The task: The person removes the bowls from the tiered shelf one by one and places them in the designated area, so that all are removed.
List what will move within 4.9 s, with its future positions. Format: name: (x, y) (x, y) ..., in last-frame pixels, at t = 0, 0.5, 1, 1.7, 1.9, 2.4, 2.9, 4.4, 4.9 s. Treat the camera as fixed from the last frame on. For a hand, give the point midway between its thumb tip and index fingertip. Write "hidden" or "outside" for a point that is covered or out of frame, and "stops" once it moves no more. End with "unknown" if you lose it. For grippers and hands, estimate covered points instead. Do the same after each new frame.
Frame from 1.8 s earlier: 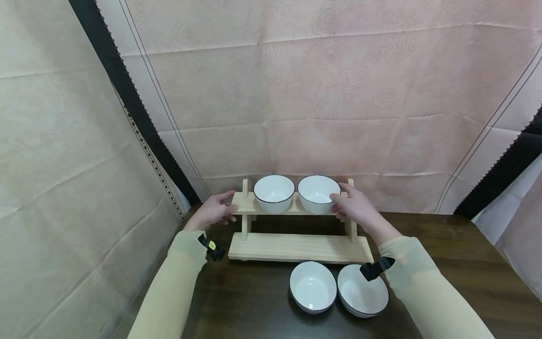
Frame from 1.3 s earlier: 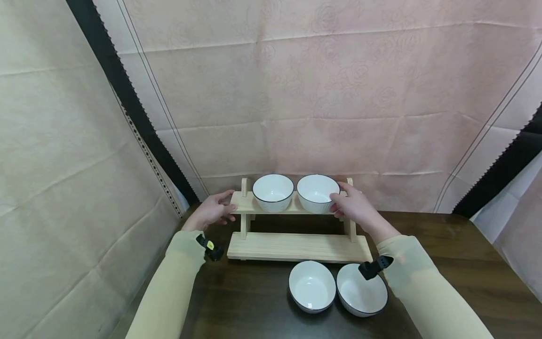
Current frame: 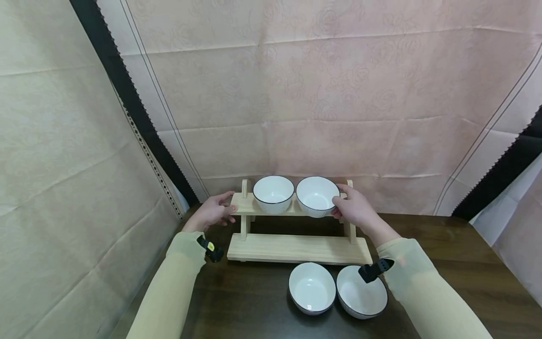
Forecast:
white bowl with dark rim: (318, 196) (319, 198) (327, 202) (350, 217) (358, 221) (378, 239) (395, 256) (415, 296) (416, 297)
right hand: (333, 192) (335, 194) (342, 198) (367, 214) (373, 219) (394, 235) (409, 248) (432, 285) (433, 288)

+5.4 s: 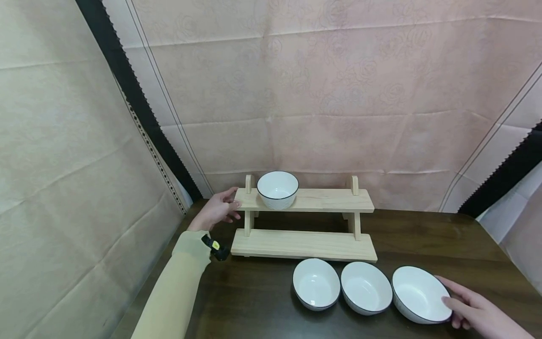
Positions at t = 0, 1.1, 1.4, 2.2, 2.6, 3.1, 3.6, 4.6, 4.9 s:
right hand: (433, 288) (448, 279) (455, 269) (446, 253) (437, 251) (391, 228) (351, 218) (304, 190) (300, 182)

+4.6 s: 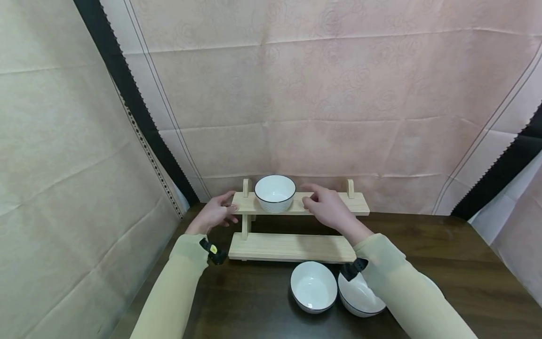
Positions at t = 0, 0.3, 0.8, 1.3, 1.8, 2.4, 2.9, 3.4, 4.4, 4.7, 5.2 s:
white bowl with dark rim: (275, 193) (275, 193) (275, 193) (275, 193) (275, 194) (275, 193) (275, 193) (275, 193) (284, 196) (295, 201) (315, 217)
right hand: (301, 193) (298, 185) (290, 185) (286, 188) (286, 187) (287, 188) (287, 188) (289, 189) (298, 194) (309, 199) (329, 214)

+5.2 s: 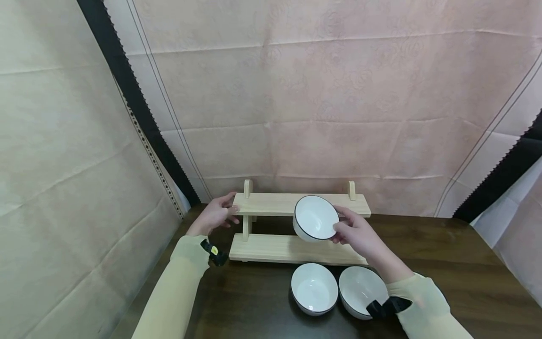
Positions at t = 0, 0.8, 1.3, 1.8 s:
white bowl with dark rim: (316, 218) (348, 242) (388, 248) (422, 258)
right hand: (331, 216) (364, 239) (405, 246) (442, 257)

